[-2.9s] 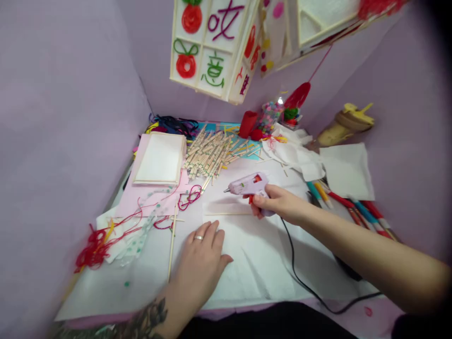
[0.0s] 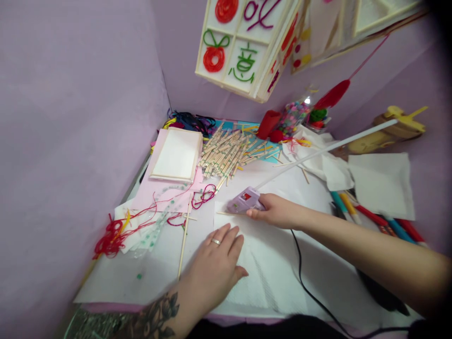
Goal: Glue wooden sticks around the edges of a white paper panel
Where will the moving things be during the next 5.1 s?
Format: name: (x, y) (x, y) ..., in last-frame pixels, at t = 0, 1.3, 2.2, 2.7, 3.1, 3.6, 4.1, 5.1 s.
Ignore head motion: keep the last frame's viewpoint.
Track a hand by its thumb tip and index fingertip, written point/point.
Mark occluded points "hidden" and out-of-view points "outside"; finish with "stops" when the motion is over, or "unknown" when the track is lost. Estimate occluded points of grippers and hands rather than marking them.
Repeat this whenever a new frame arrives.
lilac hot glue gun: (245, 200) (257, 201) (273, 204) (282, 205) (294, 207) (298, 207) (295, 208) (308, 212)
left hand: (247, 273)/(243, 239) (245, 271)/(243, 238) (243, 268)/(243, 238) (242, 266)/(244, 238) (241, 266)/(243, 238) stops
right hand: (246, 212)/(250, 211) (266, 217)/(266, 217) (281, 220)/(287, 222) (289, 221)/(296, 223) (297, 223)/(308, 227) (301, 224)/(301, 222) (296, 223)/(298, 221) (310, 228)/(312, 227)

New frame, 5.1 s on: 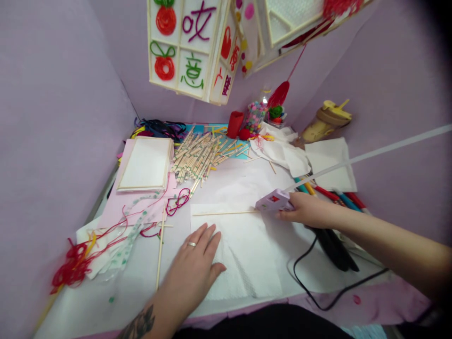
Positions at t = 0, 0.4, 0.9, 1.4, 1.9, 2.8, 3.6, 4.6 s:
lilac hot glue gun: (275, 201) (279, 201) (280, 204) (250, 206) (217, 209) (214, 211) (220, 209) (236, 208)
left hand: (220, 261)/(222, 236) (220, 261)/(221, 235) (220, 260)/(221, 235) (221, 261)/(221, 235) (231, 282)/(228, 251) (236, 295)/(229, 257) (231, 288)/(226, 255) (230, 286)/(226, 255)

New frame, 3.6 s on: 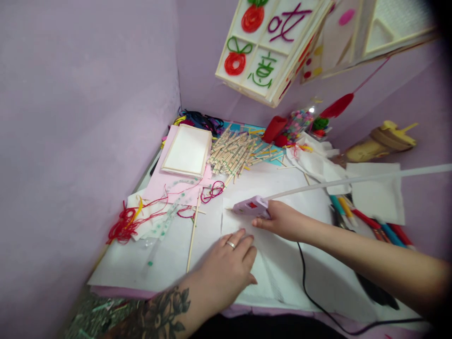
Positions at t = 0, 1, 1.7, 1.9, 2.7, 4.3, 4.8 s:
lilac hot glue gun: (252, 206) (269, 209) (278, 211) (280, 212) (292, 214) (319, 221) (321, 181)
left hand: (257, 283)/(256, 250) (257, 281)/(256, 251) (255, 278)/(256, 249) (255, 277)/(257, 249) (253, 275)/(257, 249) (252, 271)/(257, 248) (255, 262)/(261, 251)
right hand: (250, 222)/(252, 216) (267, 225)/(270, 223) (277, 227)/(274, 219) (278, 227)/(276, 221) (291, 228)/(288, 225) (319, 234)/(322, 234) (322, 188)/(319, 191)

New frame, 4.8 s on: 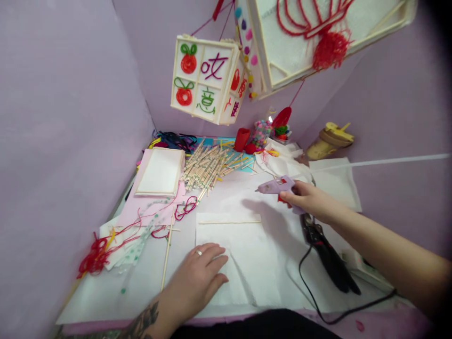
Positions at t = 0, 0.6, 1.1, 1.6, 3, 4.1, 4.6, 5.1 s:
lilac hot glue gun: (278, 186) (258, 184) stops
left hand: (223, 273)/(228, 261) (204, 212)/(208, 211) (204, 214)/(205, 219) (231, 200)/(233, 204) (255, 206)/(254, 210) (214, 196)/(213, 199) (198, 212)/(197, 215) (207, 211)/(209, 207)
right hand: (277, 193)/(280, 194) (263, 192)/(265, 186) (260, 212)/(257, 215) (271, 215)/(266, 213) (263, 217)/(260, 219) (274, 220)/(270, 222) (256, 211)/(249, 207) (256, 210)/(250, 211)

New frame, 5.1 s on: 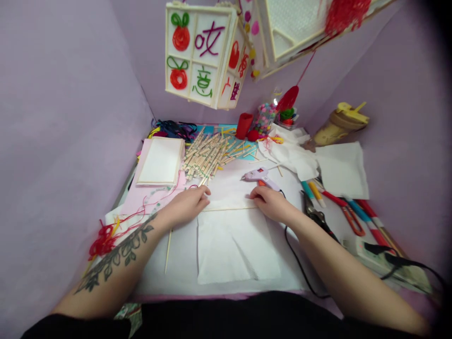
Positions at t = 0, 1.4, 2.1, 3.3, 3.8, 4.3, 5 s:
white paper sheet: (234, 240) (236, 249) (238, 255) (236, 251) stops
left hand: (207, 201)/(209, 197) (222, 222)/(219, 220) (218, 237)/(214, 235) (208, 218)/(209, 221) (197, 220)/(199, 223) (196, 220)/(197, 224) (222, 216)/(224, 218)
right hand: (256, 199)/(250, 200) (246, 215)/(242, 216) (229, 214)/(229, 216) (239, 213)/(237, 214) (250, 211)/(246, 213) (261, 208)/(256, 209) (248, 211)/(245, 213)

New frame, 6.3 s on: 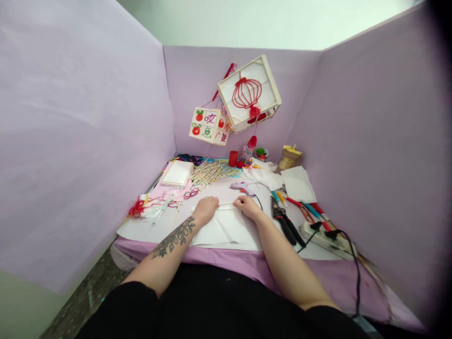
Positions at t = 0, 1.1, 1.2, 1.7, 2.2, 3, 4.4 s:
right hand: (234, 203)/(235, 206) (232, 204)/(233, 203) (232, 203)/(233, 203) (229, 205)/(232, 205) stops

